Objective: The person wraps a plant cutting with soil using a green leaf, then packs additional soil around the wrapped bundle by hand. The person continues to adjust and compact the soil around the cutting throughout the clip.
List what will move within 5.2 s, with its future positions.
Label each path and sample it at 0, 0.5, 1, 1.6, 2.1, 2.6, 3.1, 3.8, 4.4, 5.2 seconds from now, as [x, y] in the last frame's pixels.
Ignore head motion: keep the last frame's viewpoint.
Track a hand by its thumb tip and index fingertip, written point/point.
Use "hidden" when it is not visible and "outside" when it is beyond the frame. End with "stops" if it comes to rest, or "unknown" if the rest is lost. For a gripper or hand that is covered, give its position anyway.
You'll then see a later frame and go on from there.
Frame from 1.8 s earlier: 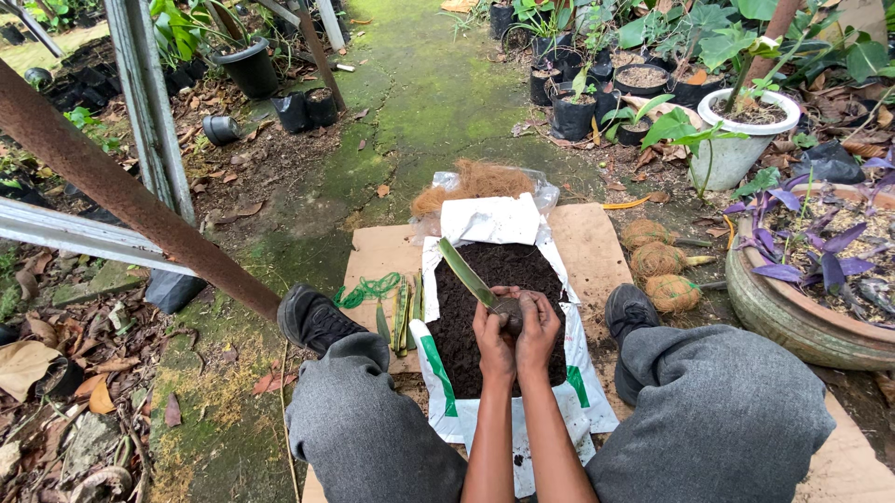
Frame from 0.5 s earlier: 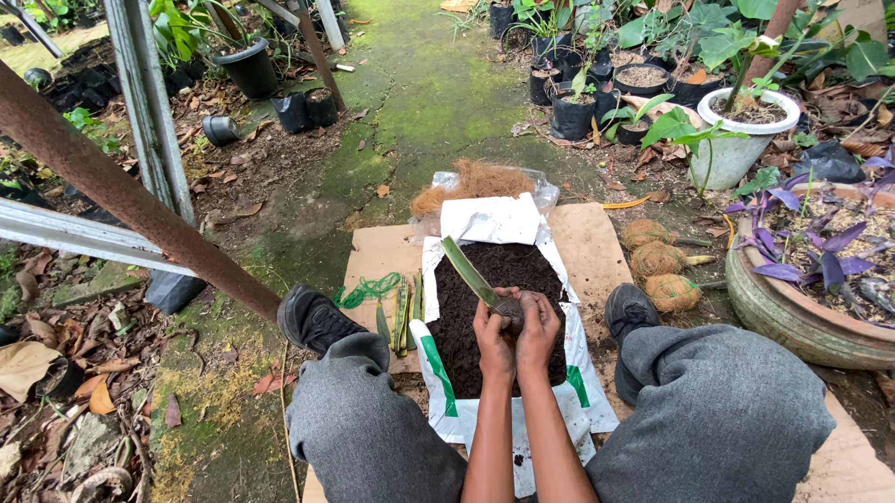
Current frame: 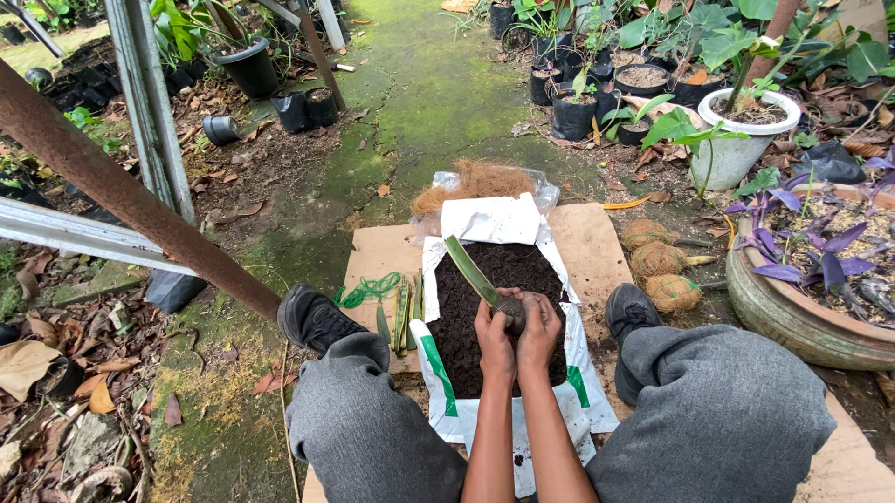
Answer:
left hand: [505, 312]/[510, 292] [505, 317]/[509, 292] [507, 318]/[510, 292] [509, 317]/[512, 293] [513, 316]/[512, 290] [511, 314]/[509, 290] [494, 307]/[486, 282] [493, 305]/[487, 286] stops
right hand: [529, 297]/[519, 298] [531, 297]/[520, 298] [531, 297]/[520, 300] [530, 295]/[519, 298] [533, 296]/[521, 299] [532, 295]/[518, 298] [503, 304]/[507, 280] [504, 299]/[504, 284] stops

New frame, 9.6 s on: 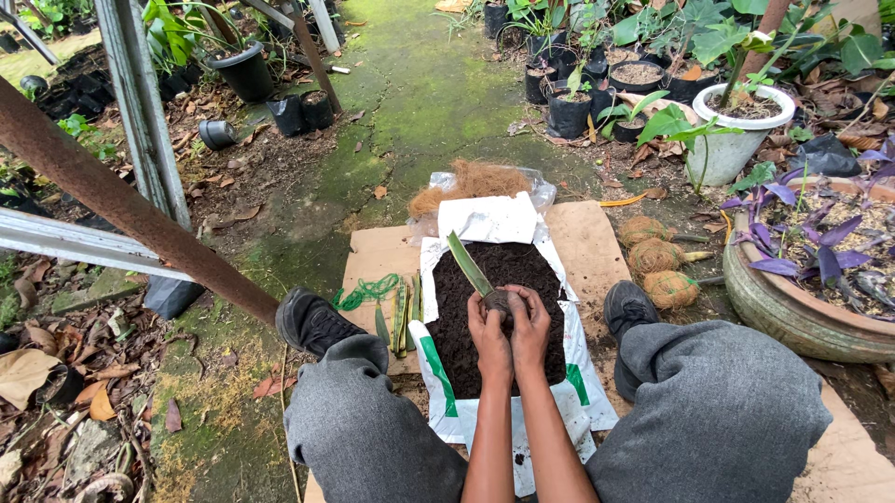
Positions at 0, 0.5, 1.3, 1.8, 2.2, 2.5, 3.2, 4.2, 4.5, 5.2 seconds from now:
soil ball with green leaf cutting: [496, 300] [496, 301] [499, 307] [499, 310] [498, 311] [499, 313] [500, 316] [499, 320] [493, 320] [491, 306]
left hand: [496, 308]/[489, 288] [496, 306]/[493, 289] [492, 309]/[495, 292] [487, 313]/[493, 292] [486, 314]/[493, 294] [487, 309]/[494, 293] [488, 315]/[492, 293] [492, 305]/[491, 291] [483, 301]/[485, 292] [472, 297]/[470, 282]
right hand: [513, 295]/[508, 291] [512, 295]/[507, 291] [511, 306]/[503, 294] [514, 310]/[503, 295] [516, 310]/[504, 297] [516, 307]/[505, 296] [515, 308]/[505, 296] [511, 305]/[505, 286] [502, 307]/[507, 279] [492, 300]/[492, 294]

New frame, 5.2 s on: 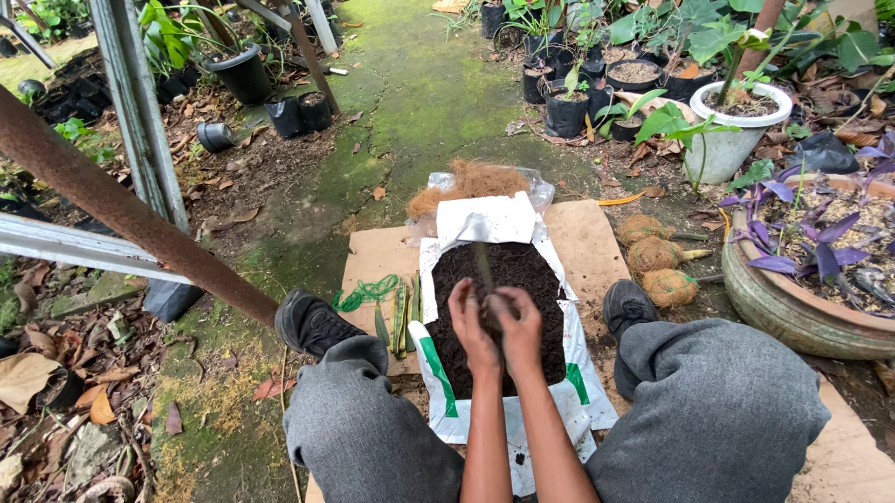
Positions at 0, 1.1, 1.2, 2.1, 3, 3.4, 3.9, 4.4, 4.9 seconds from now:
soil ball with green leaf cutting: [491, 306] [515, 313] [515, 313] [515, 308] [510, 306] stops
left hand: [472, 297]/[470, 282] [509, 304]/[502, 281] [508, 302]/[501, 284] [506, 301]/[500, 286] [497, 302]/[493, 289] [499, 300]/[499, 284] [499, 303]/[493, 291] [507, 309]/[497, 284] [490, 305]/[502, 289]
right hand: [492, 300]/[492, 294] [516, 296]/[506, 298] [518, 296]/[507, 297] [514, 293]/[504, 292] [517, 293]/[493, 290] [514, 291]/[502, 289] [513, 291]/[495, 293] [520, 294]/[506, 292] [508, 297]/[499, 294]

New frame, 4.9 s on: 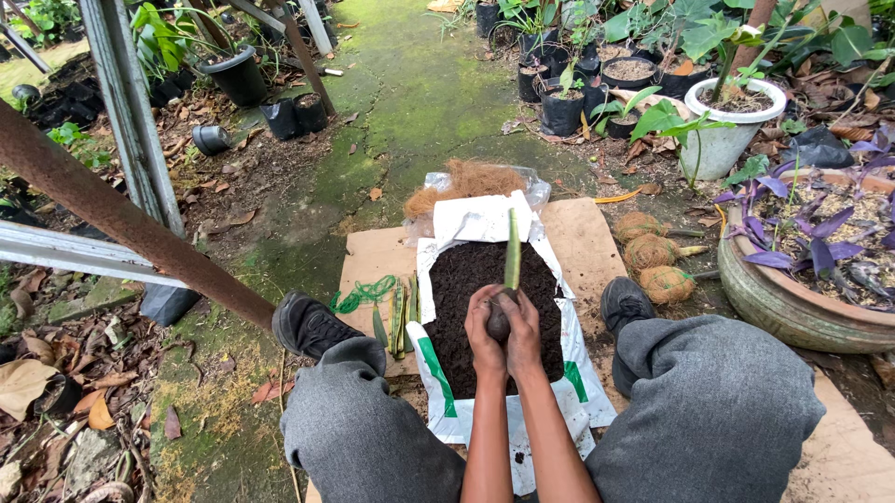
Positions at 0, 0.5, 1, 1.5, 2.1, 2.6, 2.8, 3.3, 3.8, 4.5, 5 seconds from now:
soil ball with green leaf cutting: [502, 310] [509, 308] [510, 309] [499, 312] [509, 312] stops
left hand: [485, 306]/[497, 290] [503, 306]/[501, 289] [504, 304]/[497, 282] [481, 300]/[491, 285] [499, 307]/[496, 286] [524, 312]/[503, 278] [522, 310]/[496, 279] [515, 310]/[507, 282] [506, 298]/[498, 280] [518, 303]/[506, 281] [502, 299]/[501, 285]
right hand: [503, 297]/[493, 294] [513, 296]/[501, 297] [512, 293]/[499, 296] [500, 297]/[488, 295] [510, 297]/[499, 300] [522, 293]/[520, 299] [521, 295]/[515, 298] [526, 292]/[508, 298] [525, 292]/[504, 292] [525, 292]/[508, 299] [518, 291]/[511, 290]

